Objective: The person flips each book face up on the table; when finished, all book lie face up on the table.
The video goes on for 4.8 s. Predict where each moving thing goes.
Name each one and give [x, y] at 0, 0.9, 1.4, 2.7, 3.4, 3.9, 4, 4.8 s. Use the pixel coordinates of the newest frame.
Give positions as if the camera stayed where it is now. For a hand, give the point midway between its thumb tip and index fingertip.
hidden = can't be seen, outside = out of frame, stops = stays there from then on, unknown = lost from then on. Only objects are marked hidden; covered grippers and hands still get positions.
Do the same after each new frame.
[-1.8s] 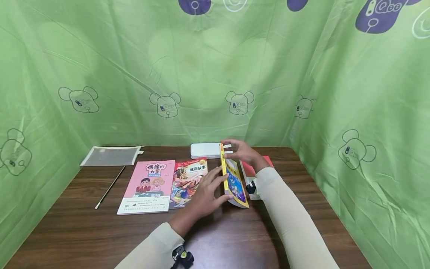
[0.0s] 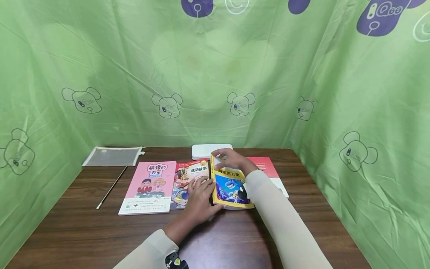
left hand: [220, 196] [219, 199] [219, 201] [220, 201] [232, 197] [247, 195] [251, 195] [268, 192]
right hand: [211, 162] [208, 166] [208, 168] [210, 169] [223, 167] [241, 165] [244, 165] [265, 160]

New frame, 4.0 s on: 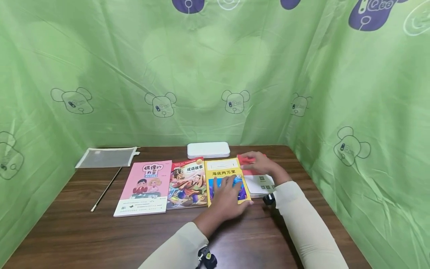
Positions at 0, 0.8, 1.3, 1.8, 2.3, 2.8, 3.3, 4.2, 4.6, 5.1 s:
red and white book: [259, 176] [259, 176] [259, 176] [259, 176] [259, 173] [261, 173] [266, 172] [268, 169] stops
left hand: [247, 193] [264, 189] [266, 190] [264, 189] [264, 190] [266, 190] [270, 191] [280, 188] [280, 187] [278, 185]
right hand: [240, 162] [260, 157] [264, 161] [264, 161] [265, 161] [268, 159] [273, 157] [272, 150] [272, 148] [268, 148]

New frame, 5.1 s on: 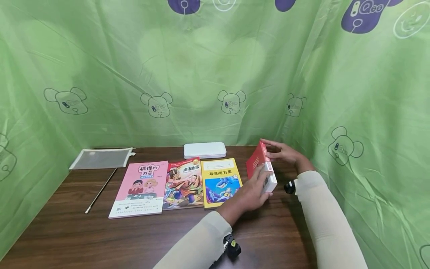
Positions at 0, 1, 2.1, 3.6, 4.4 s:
red and white book: [261, 167] [266, 169] [263, 174] [259, 180] [255, 180]
left hand: [273, 185] [273, 182] [266, 183] [260, 195] [257, 193]
right hand: [264, 148] [262, 147] [250, 152] [244, 167] [239, 167]

